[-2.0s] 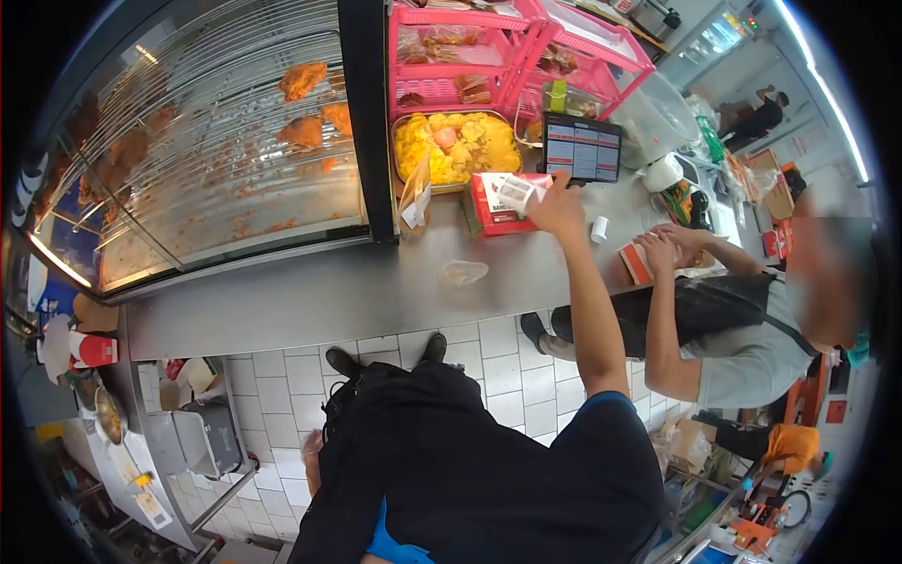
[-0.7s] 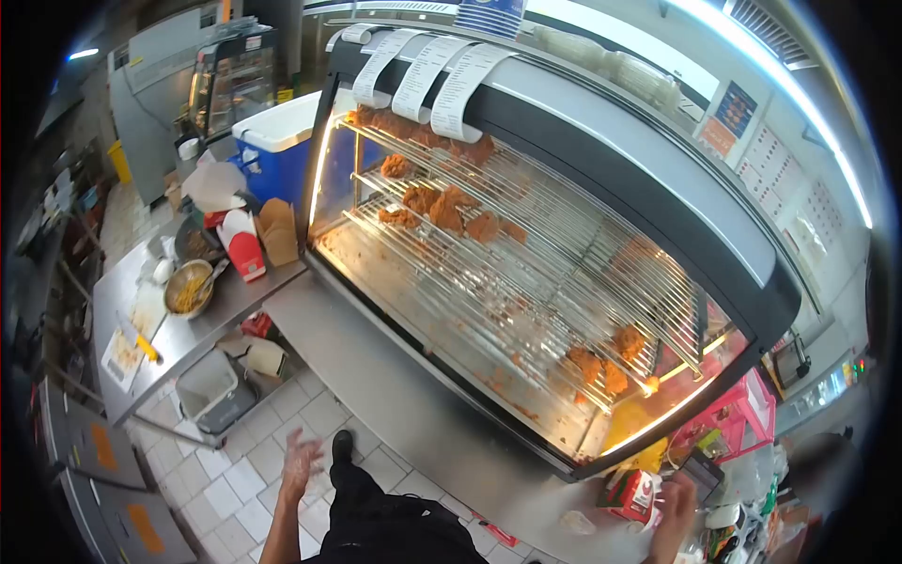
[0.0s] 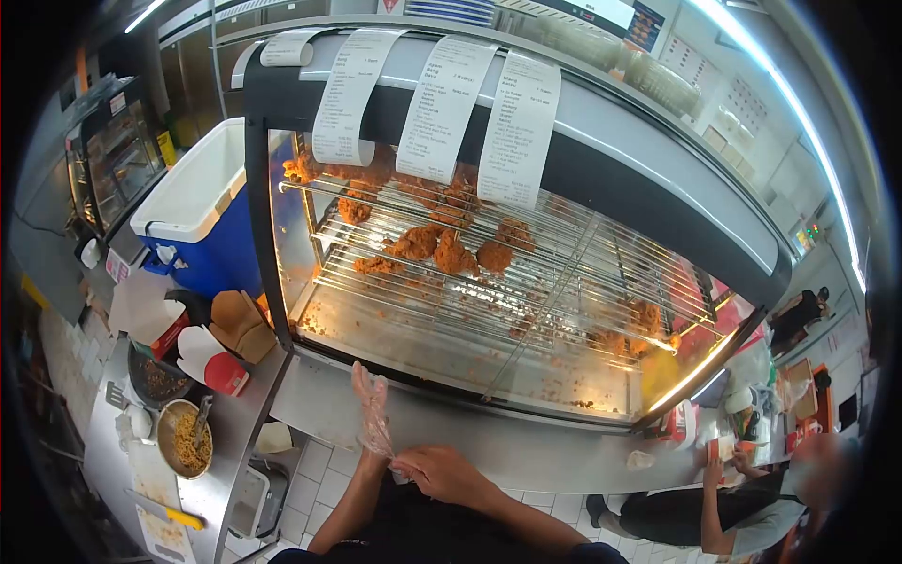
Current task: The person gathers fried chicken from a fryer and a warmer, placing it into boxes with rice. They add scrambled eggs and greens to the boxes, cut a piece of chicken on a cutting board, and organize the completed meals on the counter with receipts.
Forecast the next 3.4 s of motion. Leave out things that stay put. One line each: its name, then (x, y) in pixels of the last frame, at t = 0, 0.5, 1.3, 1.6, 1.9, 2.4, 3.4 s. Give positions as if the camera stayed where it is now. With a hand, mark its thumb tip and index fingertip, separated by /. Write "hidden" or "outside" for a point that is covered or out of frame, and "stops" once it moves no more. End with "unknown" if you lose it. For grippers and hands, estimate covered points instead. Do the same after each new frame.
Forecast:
paper-wrapped rice ball: hidden hidden hidden hidden (242, 212) (240, 232) hidden
left hand: (398, 393)/(354, 360) (315, 464)/(316, 453) (190, 533)/(200, 526) (168, 487)/(180, 487) (184, 498)/(194, 503) (207, 509)/(214, 514) (310, 562)/(308, 557)
right hand: (404, 466)/(399, 463) (374, 520)/(366, 507) (160, 422)/(158, 404) (179, 159)/(188, 158) (234, 212)/(238, 206) (246, 232)/(237, 222) (188, 182)/(196, 164)

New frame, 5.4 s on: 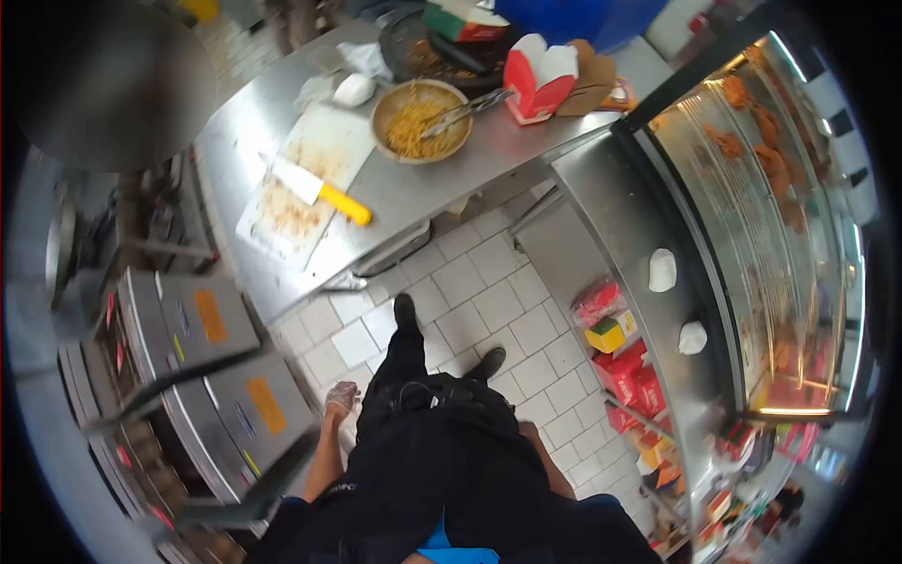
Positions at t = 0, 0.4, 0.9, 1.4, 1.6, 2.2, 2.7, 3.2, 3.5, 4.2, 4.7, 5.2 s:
orange and blue takeout box: hidden hidden hidden hidden hidden hidden (685, 485) (682, 484) (641, 523) outside (644, 510) (663, 478)
orange and blue takeout box: hidden hidden hidden hidden hidden hidden (685, 493) (683, 491) (644, 527) outside (651, 530) (672, 508)
left hand: (355, 390)/(356, 386) (382, 297)/(389, 290) (541, 342)/(540, 338) (581, 392)/(576, 386) (604, 416)/(599, 412) (658, 492)/(661, 487) (678, 486)/(688, 486) (691, 475)/(697, 473) (677, 470)/(684, 464) outside (619, 531)/(646, 525) (616, 496)/(640, 479)
right hand: (508, 426)/(513, 421) (536, 369)/(538, 369) (514, 507)/(511, 508) (620, 488)/(617, 481) (619, 494)/(616, 489) (658, 497)/(657, 493) (676, 484)/(675, 481) (675, 487)/(670, 486) (633, 537)/(630, 532) outside (628, 531)/(641, 514) (632, 488)/(639, 463)

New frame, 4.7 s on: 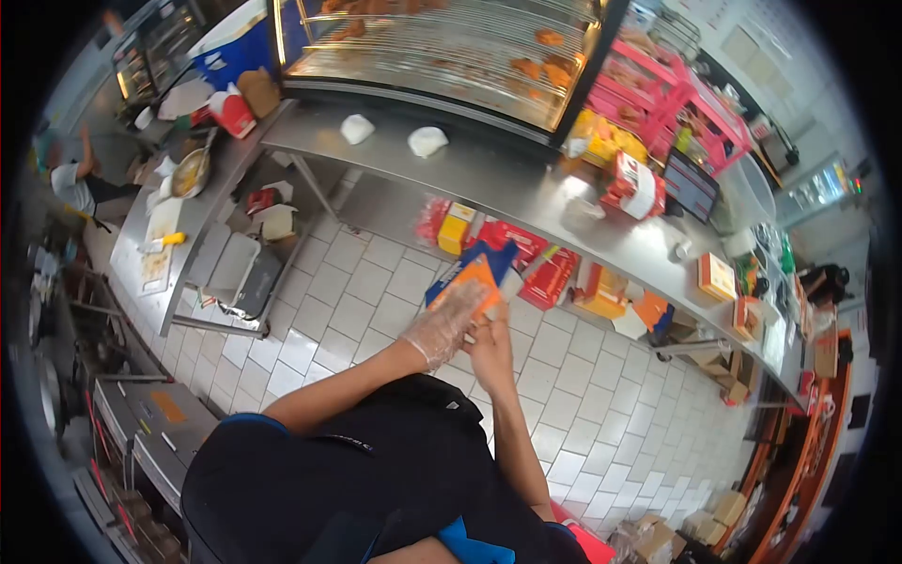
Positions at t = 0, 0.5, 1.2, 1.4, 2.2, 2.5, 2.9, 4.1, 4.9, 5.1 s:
paper-wrapped rice ball: (427, 141) (427, 141) (427, 141) (427, 141) (427, 141) (427, 141) (465, 141) (503, 166) stops
orange and blue takeout box: (472, 279) (327, 188) (361, 119) (350, 90) (298, 109) (290, 85) (310, 121) (359, 127) (350, 112) (350, 112)
orange and blue takeout box: (472, 279) (285, 173) (335, 84) (332, 56) (465, 130) (453, 96) stops
left hand: (470, 328)/(490, 291) (286, 230)/(282, 198) (371, 131)/(367, 107) (342, 107)/(333, 81) (301, 89)/(312, 85) (293, 80)/(291, 65) (282, 124)/(282, 124) (337, 142)/(340, 132) (287, 146)/(292, 149) (286, 140)/(290, 145)
right hand: (481, 320)/(485, 292) (297, 215)/(307, 201) (390, 130)/(381, 128) (351, 104)/(350, 104) (534, 142)/(533, 151) (433, 136)/(457, 124) (455, 146)/(474, 133) (335, 131)/(359, 121) (293, 31)/(287, 27) (307, 30)/(301, 25)

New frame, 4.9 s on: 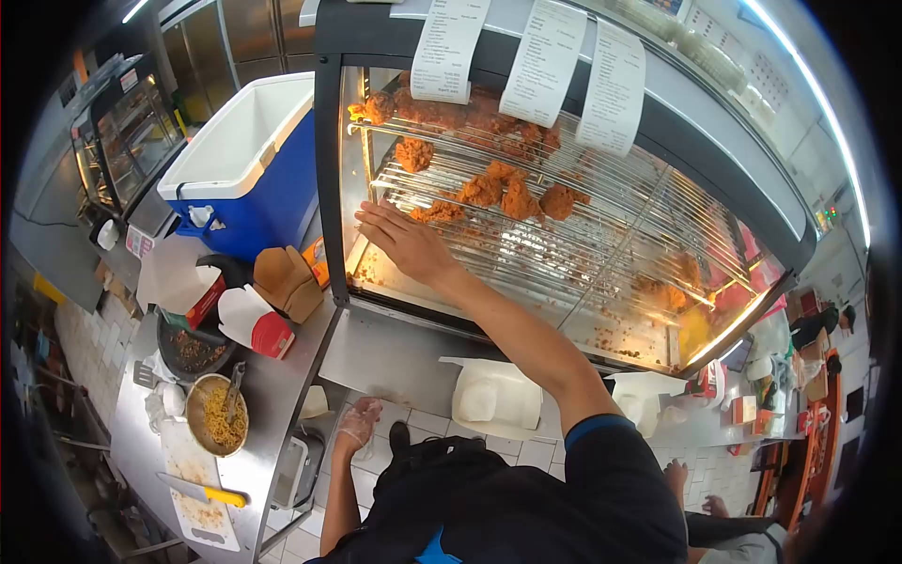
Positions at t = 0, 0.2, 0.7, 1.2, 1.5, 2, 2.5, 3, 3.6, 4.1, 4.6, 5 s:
fried chicken piece: hidden hidden hidden hidden hidden hidden (442, 108) (452, 269) (248, 559) (231, 521) (203, 512) (203, 492)
fried chicken piece: hidden hidden hidden hidden hidden hidden hidden (454, 228) (232, 555) (170, 510) (153, 481) (153, 481)
yellow-handled knife: (202, 491) (202, 491) (202, 491) (202, 491) (202, 491) (202, 491) (202, 491) (202, 491) (202, 491) (187, 488) (180, 474) (184, 477)
sliding glass warmer door: (465, 211) (470, 218) (475, 211) (499, 213) (519, 226) (631, 266) stops
left hand: (377, 403)/(380, 400) (375, 398)/(374, 394) (357, 352)/(346, 332) (341, 244)/(313, 217) (392, 214)/(383, 186) (431, 104)/(424, 93) (441, 116)/(450, 88) (450, 282)/(435, 248) outside (205, 529)/(196, 522) (192, 529)/(182, 522) (190, 513)/(179, 510)
right hand: (379, 235)/(362, 220) (412, 243)/(396, 226) (415, 221)/(396, 205) (509, 235)/(485, 210) (476, 264)/(478, 235) (549, 330)/(566, 315) (559, 405)/(576, 393) (531, 394)/(539, 381) (461, 422)/(449, 393) (217, 502)/(201, 483) (204, 491)/(199, 475) (204, 493)/(201, 480)

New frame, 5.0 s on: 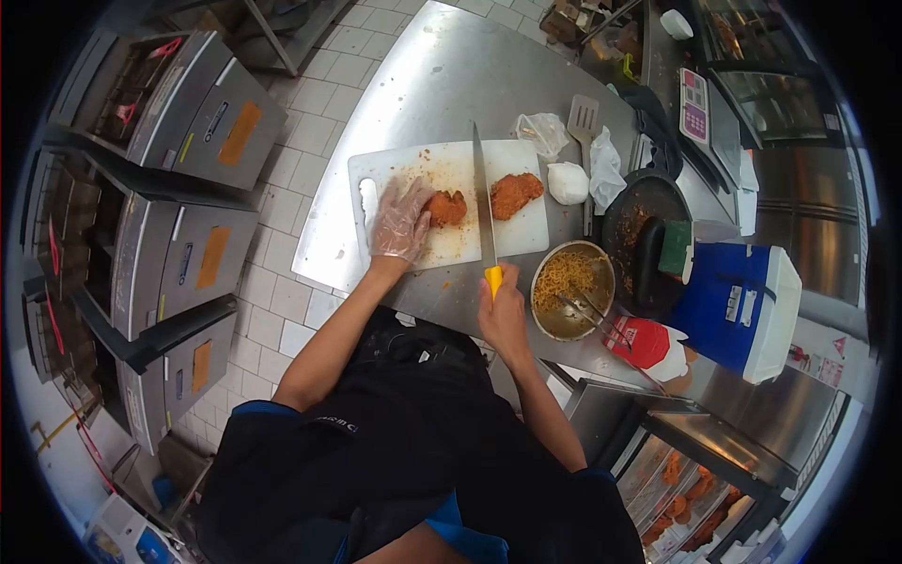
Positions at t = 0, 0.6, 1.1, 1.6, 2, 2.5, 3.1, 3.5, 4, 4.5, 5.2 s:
fried chicken piece: (441, 209) (441, 205) (440, 205) (442, 204) (453, 205) (510, 402) (536, 512) stops
fried chicken piece: (516, 195) (516, 195) (516, 195) (516, 195) (516, 195) (516, 195) (516, 195) (516, 195) (478, 231) (461, 220) (455, 209)
yellow-handled knife: (485, 214) (437, 197) (420, 191) (451, 181) (500, 203) (552, 463) (451, 562) (528, 523) (499, 252) (470, 183) (461, 222)
left hand: (420, 210)/(420, 188) (419, 216)/(412, 189) (409, 212)/(407, 196) (414, 211)/(413, 189) (456, 213)/(457, 190) (545, 334)/(545, 324) (552, 533)/(565, 522) (477, 292)/(486, 266) (458, 238)/(470, 225) (449, 229)/(450, 206) (432, 235)/(428, 215)
right hand: (482, 275)/(496, 262) (445, 247)/(456, 238) (430, 243)/(443, 230) (456, 244)/(471, 234) (489, 256)/(503, 254) (510, 478)/(514, 482) (435, 550)/(428, 547) (495, 522)/(499, 519) (492, 320)/(503, 318) (483, 240)/(493, 232) (466, 283)/(479, 278)

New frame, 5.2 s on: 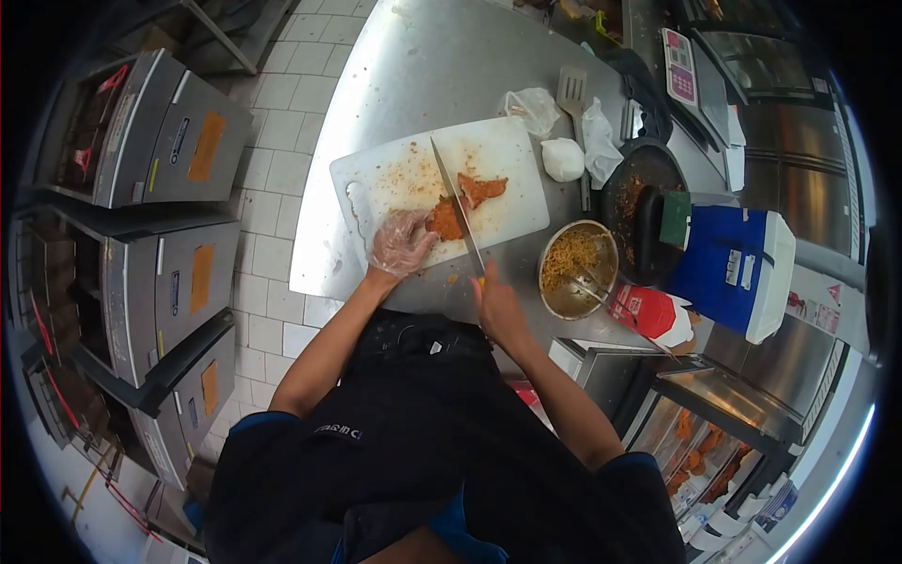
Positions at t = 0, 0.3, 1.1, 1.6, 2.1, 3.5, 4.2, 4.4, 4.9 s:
fried chicken piece: (457, 209) (457, 209) (461, 206) (439, 210) hidden (520, 528) stops
yellow-handled knife: (459, 214) (446, 175) (522, 200) (491, 235) stops
left hand: (432, 233)/(425, 213) (430, 228)/(424, 211) (455, 227)/(459, 186) (459, 235)/(477, 215) (549, 350)/(556, 330) (516, 529)/(536, 526) (564, 558)/(583, 539) (562, 545)/(572, 528) (590, 562)/(606, 544)
right hand: (473, 278)/(486, 271) (462, 235)/(475, 229) (505, 255)/(519, 256) (508, 399)/(518, 398) (363, 466)/(353, 462) (515, 538)/(515, 535) (530, 560)/(543, 558) outside/(545, 563) (539, 546)/(541, 543)

